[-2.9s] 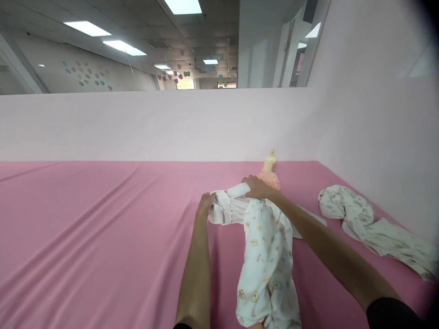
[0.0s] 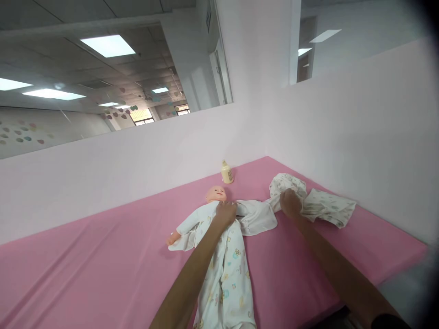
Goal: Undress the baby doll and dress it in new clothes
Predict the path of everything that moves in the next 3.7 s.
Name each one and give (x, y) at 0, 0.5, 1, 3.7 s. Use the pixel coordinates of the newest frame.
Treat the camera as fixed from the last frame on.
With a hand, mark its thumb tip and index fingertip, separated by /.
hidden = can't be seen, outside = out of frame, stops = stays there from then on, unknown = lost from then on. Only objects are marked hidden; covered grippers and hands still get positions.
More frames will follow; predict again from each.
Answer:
baby doll with white cloth body: (217, 216) (217, 213) (217, 213) (205, 220)
plain white baby shirt: (255, 218) (258, 221) (259, 220) (253, 226)
left hand: (233, 212)/(236, 210) (249, 212)/(251, 209) (252, 211)/(246, 210) unknown
right hand: (284, 193)/(283, 195) (260, 204)/(264, 207) (276, 201)/(277, 204) (223, 223)/(219, 223)

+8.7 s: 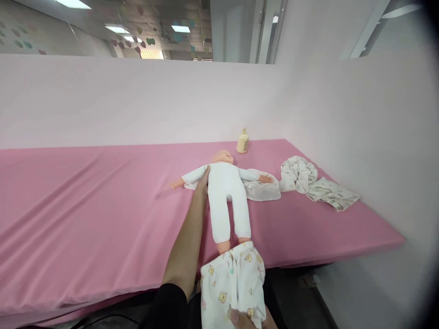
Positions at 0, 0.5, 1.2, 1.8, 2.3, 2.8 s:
white baby pants with colorful animal print: hidden hidden (241, 228) (261, 185) (275, 245) (283, 209)

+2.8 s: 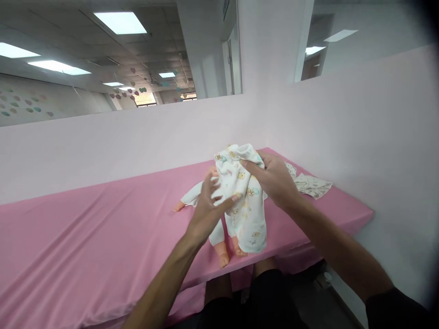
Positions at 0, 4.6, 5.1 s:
baby doll with white cloth body: (218, 207) (225, 181) (227, 182)
plain white baby shirt: hidden (204, 198) (186, 202)
white baby pants with colorful animal print: (242, 194) (139, 223) (139, 223)
left hand: (238, 194)/(219, 170) (199, 188)/(200, 191) unknown
right hand: (244, 163)/(241, 167) (236, 172)/(225, 176) (235, 175)/(224, 178)

